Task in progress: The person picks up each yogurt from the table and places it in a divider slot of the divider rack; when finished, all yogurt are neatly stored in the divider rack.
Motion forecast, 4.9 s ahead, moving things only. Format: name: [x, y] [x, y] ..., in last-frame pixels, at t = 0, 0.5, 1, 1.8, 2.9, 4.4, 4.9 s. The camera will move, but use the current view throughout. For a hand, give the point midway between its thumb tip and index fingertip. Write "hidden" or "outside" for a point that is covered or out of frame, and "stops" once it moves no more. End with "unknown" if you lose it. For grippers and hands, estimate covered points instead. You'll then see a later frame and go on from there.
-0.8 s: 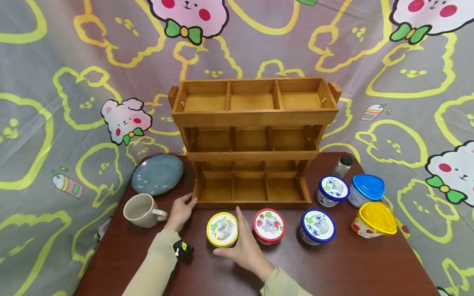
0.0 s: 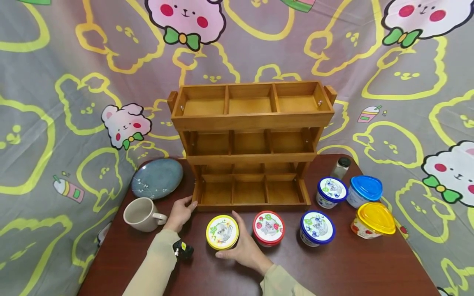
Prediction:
round yogurt cup with yellow-rimmed lid: [222, 233] [222, 232] [221, 231] [217, 192] [211, 187] stops
right hand: [225, 232] [222, 232] [220, 232] [217, 192] [212, 187] [221, 182] [278, 209]

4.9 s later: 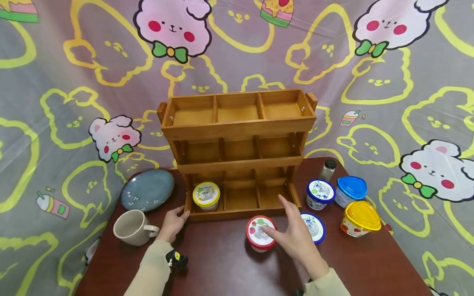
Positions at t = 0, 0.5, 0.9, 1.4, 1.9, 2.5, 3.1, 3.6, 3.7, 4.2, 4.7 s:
round yogurt cup with red-rimmed lid: [261, 234] [261, 234] [261, 234] [261, 234] [262, 233] [262, 233] [260, 230] [259, 225] [260, 220] [252, 198] [243, 190]
right hand: [270, 212] [281, 250] [276, 243] [270, 234] [267, 234] [263, 236] [260, 231] [260, 224] [260, 219] [254, 198] [244, 190]

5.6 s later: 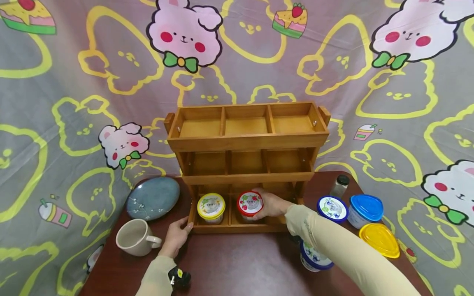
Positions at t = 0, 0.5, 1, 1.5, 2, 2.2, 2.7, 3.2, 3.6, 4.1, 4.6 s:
right hand: [251, 205] [250, 205] [251, 204] [271, 198] [326, 214] [333, 230] [337, 251] [329, 248] [323, 247] [320, 249] [320, 250]

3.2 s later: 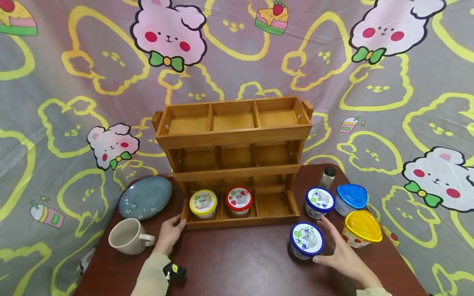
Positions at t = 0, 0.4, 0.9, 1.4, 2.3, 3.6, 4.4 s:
round yogurt cup with dark blue-rimmed lid: [306, 241] [307, 241] [308, 241] [308, 241] [309, 243] [310, 232] [301, 206]
right hand: [317, 236] [311, 235] [308, 237] [309, 238] [310, 240] [312, 229] [303, 204]

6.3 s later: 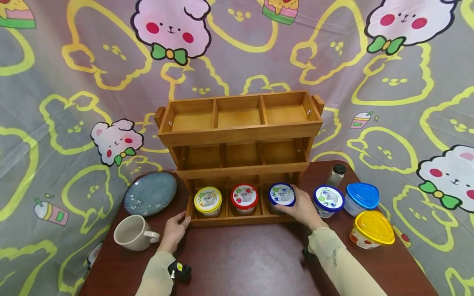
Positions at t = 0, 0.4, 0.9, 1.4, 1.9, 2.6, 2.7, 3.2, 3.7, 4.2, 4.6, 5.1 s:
fruit yogurt cup with solid yellow lid: [372, 230] [372, 230] [372, 230] [372, 230] [372, 230] [372, 230] [373, 229] [373, 230] [373, 233] [372, 238] [364, 242] [346, 233]
right hand: [284, 197] [284, 196] [296, 192] [365, 208] [393, 222] [380, 225] [379, 225] [379, 226] [379, 230] [378, 234] [369, 240] [349, 231]

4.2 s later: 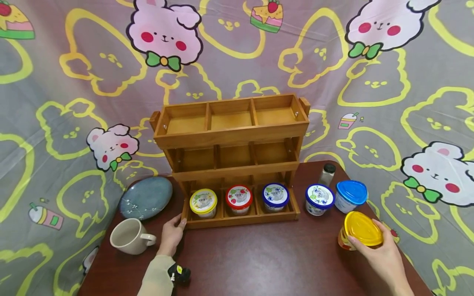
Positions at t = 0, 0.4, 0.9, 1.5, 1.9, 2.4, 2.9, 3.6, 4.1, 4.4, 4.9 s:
fruit yogurt cup with solid yellow lid: [361, 231] [352, 234] [334, 226] [311, 190] [287, 155] [234, 101] [185, 88] [183, 108] stops
right hand: [366, 228] [357, 233] [338, 224] [315, 190] [293, 150] [238, 88] [184, 75] [181, 98] [182, 100] [185, 95] [207, 112]

